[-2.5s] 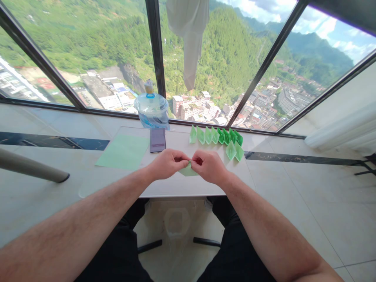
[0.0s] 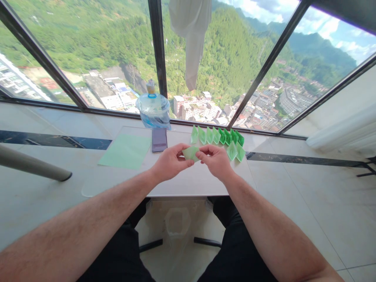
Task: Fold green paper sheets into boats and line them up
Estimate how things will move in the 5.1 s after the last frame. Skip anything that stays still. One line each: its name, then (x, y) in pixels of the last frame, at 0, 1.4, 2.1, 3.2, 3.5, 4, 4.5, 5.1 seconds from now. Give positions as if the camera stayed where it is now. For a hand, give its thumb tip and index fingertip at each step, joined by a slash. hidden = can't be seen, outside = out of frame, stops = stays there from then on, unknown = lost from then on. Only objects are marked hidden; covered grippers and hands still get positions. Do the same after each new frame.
light green folded paper boat: (192, 154) (191, 158) (194, 155) (191, 155) (187, 146) (188, 162) (192, 155) (190, 156)
left hand: (197, 163)/(194, 153) (194, 160)/(187, 166) (198, 164)/(194, 162) (189, 144)/(187, 147) (179, 135)/(173, 138) (190, 148)/(185, 149) (194, 154)/(191, 151) (192, 151)/(188, 153)
right hand: (196, 154)/(196, 154) (194, 152)/(195, 156) (195, 151)/(199, 157) (197, 149)/(200, 153) (199, 149)/(202, 151) (191, 160)/(192, 154) (194, 153)/(194, 151) (193, 152)/(190, 152)

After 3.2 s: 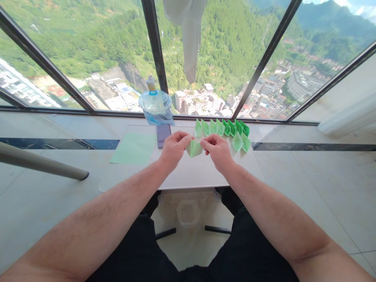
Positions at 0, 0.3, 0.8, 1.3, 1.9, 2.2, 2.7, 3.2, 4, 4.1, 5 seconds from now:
light green folded paper boat: (195, 147) (190, 138) (193, 154) (197, 147) (194, 148) (195, 148) (196, 149) (195, 151) (196, 152) (196, 152) (191, 154)
left hand: (192, 137)/(190, 139) (182, 129)/(177, 132) (194, 141)/(189, 142) (198, 146)/(195, 143) (196, 144)/(192, 146) (197, 145)/(192, 146) (200, 146)/(195, 149) (199, 148)/(192, 152) (200, 153)/(197, 154) (200, 152)/(196, 154) (192, 157)/(192, 155)
right hand: (200, 141)/(204, 144) (202, 140)/(206, 142) (195, 152)/(196, 147) (198, 145)/(198, 143) (197, 145)/(194, 145) (195, 144)/(197, 149) (198, 144)/(200, 149) (197, 147)/(199, 152) (199, 151)/(200, 152) (198, 152)/(199, 152) (199, 151)/(195, 150)

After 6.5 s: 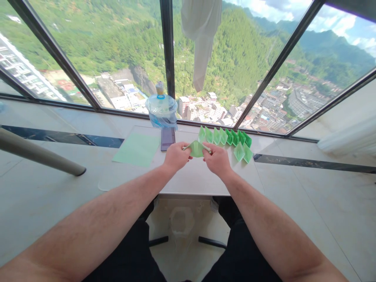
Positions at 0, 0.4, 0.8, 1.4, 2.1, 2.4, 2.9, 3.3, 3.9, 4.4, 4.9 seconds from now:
left hand: (193, 148)/(194, 148) (188, 147)/(191, 141) (189, 145)/(192, 138) (193, 150)/(193, 149) (193, 153)/(194, 153) (194, 153)/(196, 154) (193, 153)/(193, 155) (198, 158)/(198, 148) (198, 159)/(196, 156) (197, 155)/(196, 156) (197, 153)/(195, 154)
right hand: (203, 151)/(201, 144) (208, 150)/(202, 142) (210, 149)/(206, 143) (206, 154)/(204, 144) (204, 155)/(203, 157) (205, 155)/(204, 157) (205, 155)/(204, 157) (205, 156)/(203, 158) (200, 158)/(199, 156) (200, 157)/(200, 157) (201, 155)/(202, 158)

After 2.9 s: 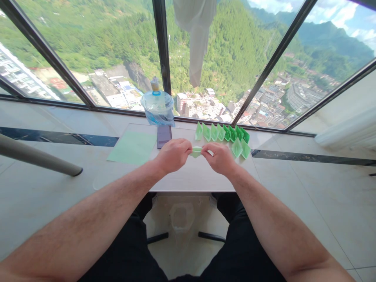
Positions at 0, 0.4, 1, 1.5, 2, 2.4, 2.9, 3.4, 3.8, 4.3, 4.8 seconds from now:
light green folded paper boat: (196, 151) (194, 151) (196, 153) (195, 152) (195, 152) (195, 151) (196, 158) (194, 161) (195, 159) stops
left hand: (190, 150)/(191, 152) (196, 155)/(195, 146) (196, 156)/(194, 153) (194, 153)/(193, 153) (194, 150)/(192, 151) (195, 148)/(192, 150) (193, 160)/(192, 160) (197, 166)/(194, 163) (195, 165)/(193, 160) (190, 154)/(188, 157) (191, 159)/(190, 160)
right hand: (203, 152)/(202, 155) (202, 153)/(201, 156) (198, 155)/(196, 153) (197, 154)/(197, 154) (199, 152)/(199, 156) (200, 150)/(200, 153) (200, 156)/(198, 159) (193, 165)/(196, 159) (196, 162)/(196, 158) (200, 153)/(201, 157) (198, 155)/(199, 160)

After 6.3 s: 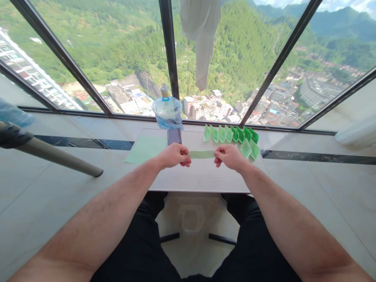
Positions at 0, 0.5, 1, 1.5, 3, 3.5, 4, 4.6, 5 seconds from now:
light green folded paper boat: (202, 154) (203, 160) (199, 165) (203, 165) (198, 165) (196, 164) (198, 168) (201, 163) (236, 148)
left hand: (192, 162)/(189, 162) (198, 162)/(196, 165) (198, 164)/(197, 169) (199, 171)/(197, 175) (202, 164)/(200, 165) (201, 163)/(199, 168) (198, 166)/(194, 173) (196, 164)/(199, 165) (198, 158)/(196, 151)
right hand: (213, 155)/(215, 158) (207, 160)/(209, 164) (205, 163)/(206, 168) (203, 171)/(207, 175) (204, 161)/(203, 153) (201, 163)/(199, 167) (202, 164)/(200, 169) (213, 166)/(212, 170) (235, 160)/(236, 163)

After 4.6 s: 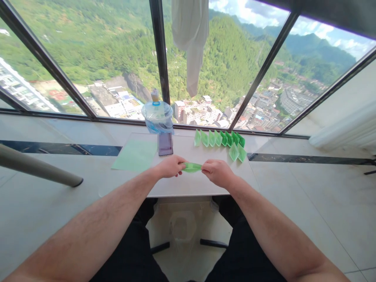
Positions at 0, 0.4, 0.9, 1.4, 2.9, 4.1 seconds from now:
light green folded paper boat: (192, 167) (224, 152) (228, 150) (227, 150) (226, 153) (226, 153)
light green paper sheet: (135, 155) (135, 155) (135, 155) (135, 155) (135, 156) (174, 157)
left hand: (187, 168)/(190, 169) (189, 162)/(187, 155) (187, 166)/(188, 162) (188, 166)/(188, 163) (135, 163)/(130, 154) (164, 157)/(163, 153)
right hand: (204, 170)/(203, 173) (224, 163)/(225, 166) (223, 161)/(226, 163) (224, 160)/(227, 162) (142, 163)/(148, 153) unknown

